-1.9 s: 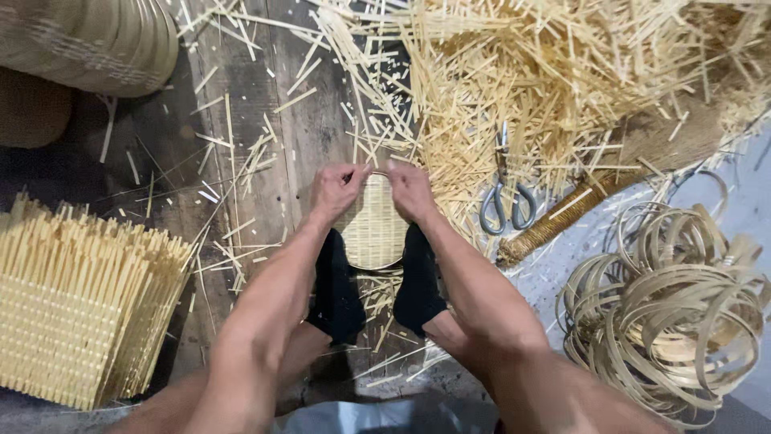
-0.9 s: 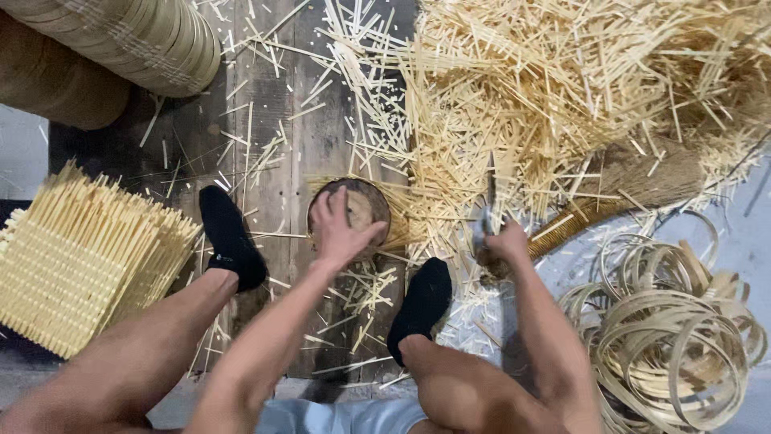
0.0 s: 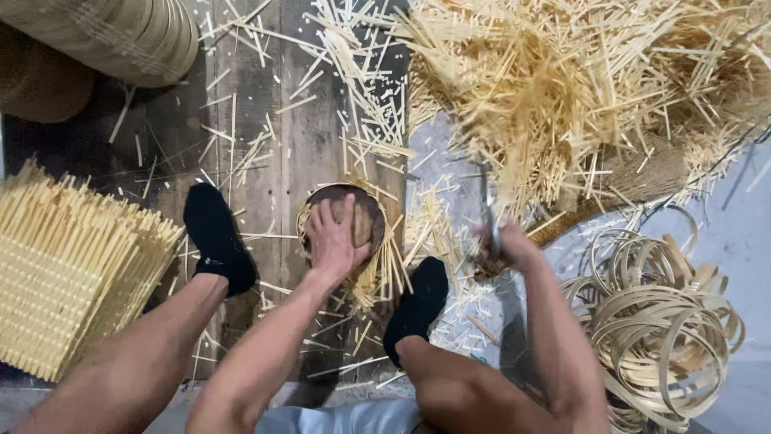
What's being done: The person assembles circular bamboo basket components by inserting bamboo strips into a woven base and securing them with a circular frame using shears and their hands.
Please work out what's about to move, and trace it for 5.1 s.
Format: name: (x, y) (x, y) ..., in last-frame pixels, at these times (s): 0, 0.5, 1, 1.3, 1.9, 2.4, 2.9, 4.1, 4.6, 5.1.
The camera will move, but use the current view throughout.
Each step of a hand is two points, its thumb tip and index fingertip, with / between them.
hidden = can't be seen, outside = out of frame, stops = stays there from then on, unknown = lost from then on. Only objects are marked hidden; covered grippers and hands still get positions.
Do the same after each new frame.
large metal shears: (488, 215) (394, 229) (425, 234) (419, 225) (421, 207) (413, 202) (418, 206) (416, 201) (418, 205) (424, 212)
round wooden mold: (345, 222) (342, 222) (359, 215) (360, 219) (363, 221) (360, 218) (364, 217) (366, 226) (366, 222) (360, 224)
round woven bamboo tray with rim: (349, 224) (343, 226) (358, 219) (359, 222) (362, 224) (359, 220) (363, 218) (366, 226) (366, 222) (360, 224)
left hand: (367, 253)/(352, 197) (366, 249)/(372, 207) (393, 233)/(354, 189) (392, 235)/(359, 190) (381, 256)/(378, 200) (385, 246)/(363, 191) (378, 251)/(374, 197) (362, 263)/(394, 226) (380, 248)/(381, 197) (374, 254)/(378, 198)
right hand: (479, 225)/(479, 231) (386, 244)/(404, 251) (430, 255)/(449, 239) (433, 240)/(449, 228) (430, 222)/(449, 207) (424, 220)/(445, 201) (428, 214)/(448, 198) (426, 219)/(445, 198) (427, 217)/(447, 201) (432, 225)/(447, 201)

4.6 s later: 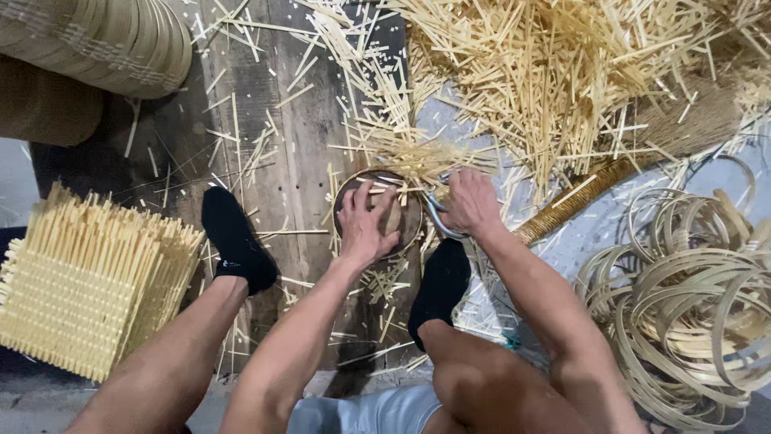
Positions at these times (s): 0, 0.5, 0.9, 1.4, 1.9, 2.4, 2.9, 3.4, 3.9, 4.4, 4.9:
large metal shears: (430, 193) (437, 200) (435, 196) (480, 169) (492, 186) stops
round wooden mold: (378, 213) (373, 216) (373, 213) (371, 212) (376, 226) (373, 228) (369, 228) (374, 211) (389, 214) (431, 225) (395, 215)
round woven bamboo tray with rim: (378, 213) (373, 216) (373, 213) (372, 212) (375, 223) (372, 222) (369, 231) (372, 214) (378, 206) (329, 215) outside
left hand: (395, 240)/(392, 188) (389, 246)/(389, 189) (386, 247)/(397, 191) (385, 218)/(373, 169) (386, 179)/(377, 178) (355, 189)/(350, 184) (331, 215)/(328, 215) (353, 245)/(355, 244) (366, 216)/(371, 195) (297, 217)/(298, 214) (361, 209)/(364, 209)
right hand: (442, 205)/(462, 186) (447, 212)/(462, 187) (439, 205)/(461, 185) (480, 198)/(499, 192) (414, 209)/(416, 209) (410, 221)/(413, 224) (409, 226)/(411, 231) (406, 231)/(409, 242) (382, 236)/(405, 207) (452, 238)/(440, 212) (431, 211)/(406, 207)

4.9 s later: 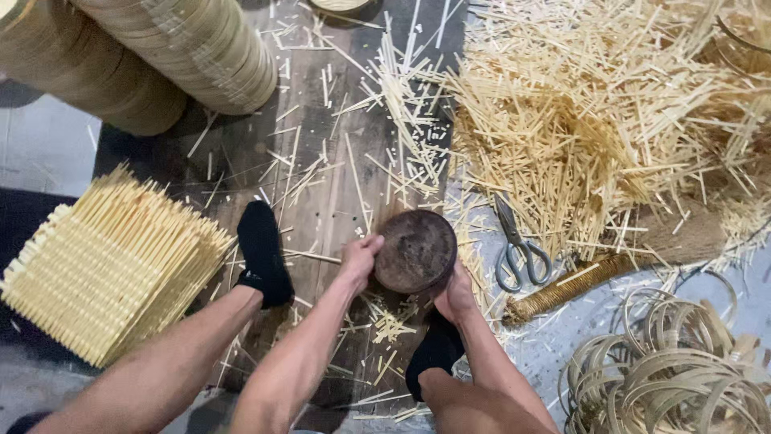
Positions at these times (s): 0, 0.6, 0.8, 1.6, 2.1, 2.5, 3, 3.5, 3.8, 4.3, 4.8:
round wooden mold: (414, 251) (402, 238) (401, 235) hidden hidden hidden hidden hidden hidden hidden hidden
square woven bamboo mat: (99, 268) (99, 268) (107, 254) (394, 243) (402, 237) (401, 241) (407, 227) (409, 221) (401, 227) stops
bamboo hoop: hidden hidden hidden hidden hidden hidden hidden outside outside (472, 231) (462, 248)
left hand: (383, 239)/(384, 239) (200, 252)/(177, 215) (174, 285)/(139, 265) (398, 304)/(411, 282) (353, 239)/(346, 232) (353, 242)/(346, 219) (375, 264)/(398, 238) (384, 268)/(400, 230) (407, 256)/(407, 212) (418, 204)/(439, 203) (434, 208)/(452, 225)
right hand: (451, 253)/(427, 244) (436, 257)/(428, 260) (440, 256)/(432, 264) (462, 249)/(448, 251) (442, 257)/(442, 248) (443, 258)/(442, 250) (468, 250)/(469, 244) (746, 407)/outside (764, 423)/(768, 419) (524, 269)/(532, 250) (439, 275)/(422, 258)

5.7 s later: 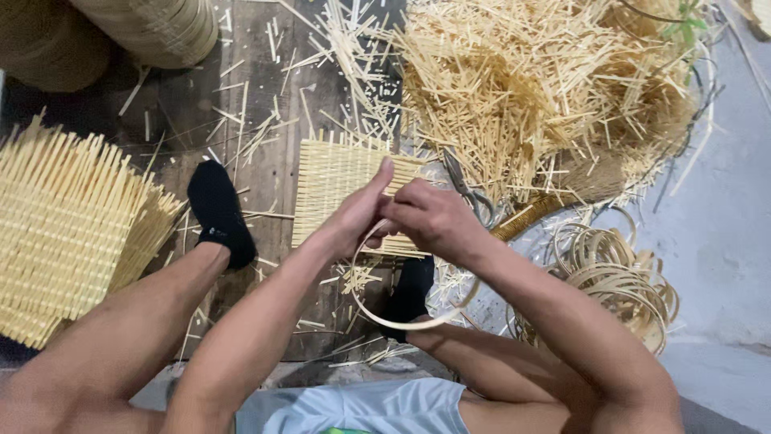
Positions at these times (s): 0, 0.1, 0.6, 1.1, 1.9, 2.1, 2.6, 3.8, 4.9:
square woven bamboo mat: (349, 193) (349, 193) (349, 193) (349, 193) (349, 193) (349, 193) (349, 193) (349, 193) (357, 206)
bamboo hoop: (417, 272) (416, 275) (384, 204) (369, 216) (361, 196) (355, 195) (350, 206) (348, 208) (356, 204)
left hand: (385, 165)/(393, 213) (378, 160)/(384, 217) (328, 149)/(348, 173) (342, 161)/(334, 179) (305, 156)/(316, 171) (305, 178)/(306, 180) (307, 201)/(300, 194) (305, 201)/(297, 197) (355, 159)/(355, 158)
right hand: (394, 221)/(391, 209) (391, 225)/(385, 214) (426, 167)/(418, 162) (420, 168)/(429, 190) (418, 182)/(410, 188) (401, 196)/(404, 194) (394, 204)/(397, 199) (392, 202)/(396, 199) (366, 165)/(365, 154)

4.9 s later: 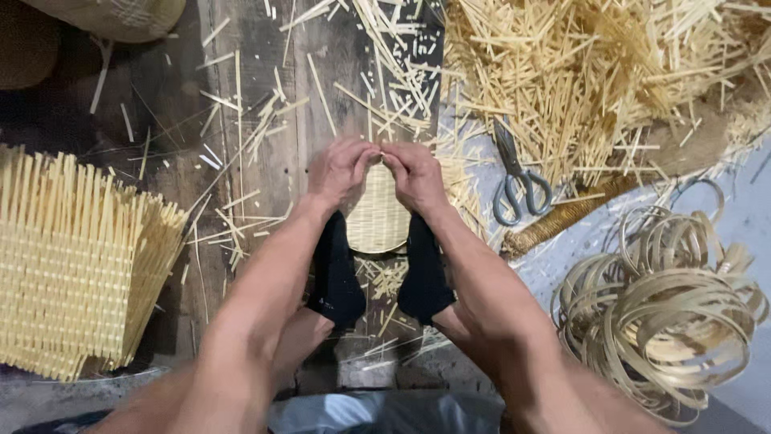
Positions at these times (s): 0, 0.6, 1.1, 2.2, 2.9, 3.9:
large metal shears: (516, 175) (516, 175) (493, 185) (473, 212) (452, 230) (446, 196)
round wooden mold: hidden hidden (362, 212) (375, 204) (377, 197) (385, 201)
square woven bamboo mat: (378, 211) (378, 201) (411, 229) (389, 228) (392, 222) (397, 220)
bamboo hoop: (377, 205) (371, 193) (361, 218) (375, 204) (377, 197) (385, 201)
left hand: (373, 150)/(373, 148) (374, 160)/(365, 136) (344, 262)/(360, 252) (369, 234)/(407, 201) (403, 221)/(383, 172) (395, 231)/(397, 178)
right hand: (387, 158)/(385, 144) (463, 122)/(455, 120) (499, 216)/(503, 202) (453, 237)/(460, 240) (446, 242)/(467, 241) (458, 214)/(475, 199)

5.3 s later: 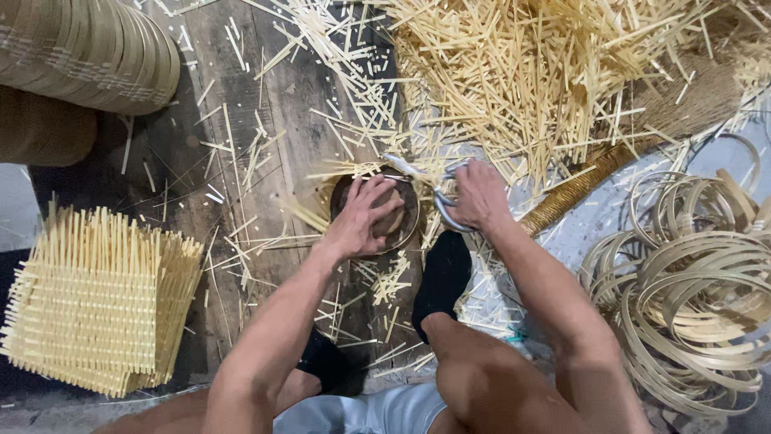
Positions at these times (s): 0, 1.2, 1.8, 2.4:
left hand: (381, 241)/(401, 199) (389, 247)/(387, 187) (396, 240)/(380, 182) (378, 250)/(400, 200)
right hand: (445, 198)/(463, 177) (461, 200)/(468, 186) (452, 205)/(470, 189) (450, 204)/(464, 179)

